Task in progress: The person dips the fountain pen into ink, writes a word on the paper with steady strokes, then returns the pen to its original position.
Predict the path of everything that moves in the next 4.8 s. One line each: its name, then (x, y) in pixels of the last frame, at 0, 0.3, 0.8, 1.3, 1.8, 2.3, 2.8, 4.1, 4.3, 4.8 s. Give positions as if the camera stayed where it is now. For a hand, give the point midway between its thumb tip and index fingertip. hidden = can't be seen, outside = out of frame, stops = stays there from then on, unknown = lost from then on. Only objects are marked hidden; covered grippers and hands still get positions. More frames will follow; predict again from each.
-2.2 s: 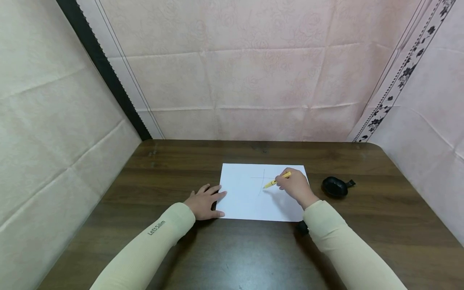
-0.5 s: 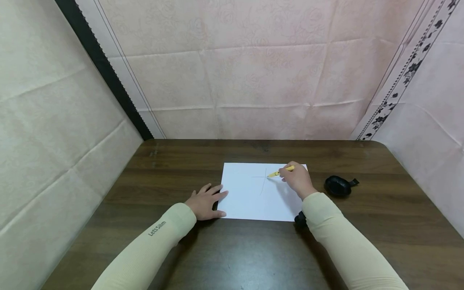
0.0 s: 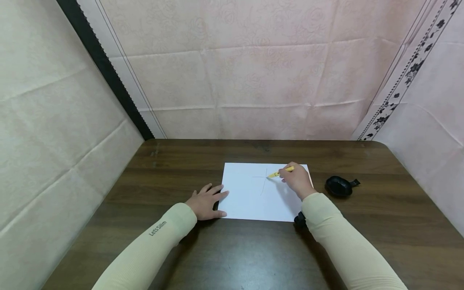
yellow fountain pen: (280, 172) (280, 172) (280, 173) (281, 174) (283, 176) (285, 177) (287, 178) (292, 182) (294, 183) (298, 185)
right hand: (279, 171) (279, 172) (280, 173) (281, 174) (282, 175) (284, 177) (286, 178) (292, 182) (293, 183) (296, 185)

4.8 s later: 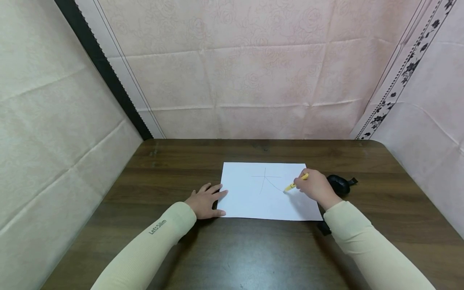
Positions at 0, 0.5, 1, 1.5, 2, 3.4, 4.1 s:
yellow fountain pen: (296, 184) (297, 184) (300, 179) (303, 176) (313, 172) (338, 168) (352, 170)
right hand: (295, 184) (296, 184) (299, 179) (302, 176) (312, 172) (338, 167) (349, 170)

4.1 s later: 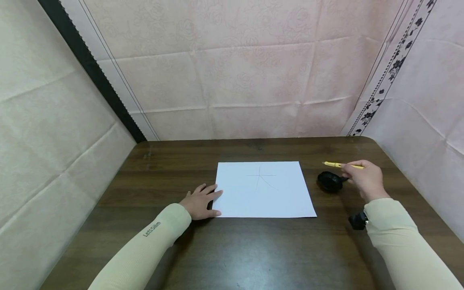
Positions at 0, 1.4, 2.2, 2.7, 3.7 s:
yellow fountain pen: (344, 166) (354, 176) (355, 180) (355, 183) hidden
right hand: (341, 166) (352, 176) (354, 181) (354, 186) unknown

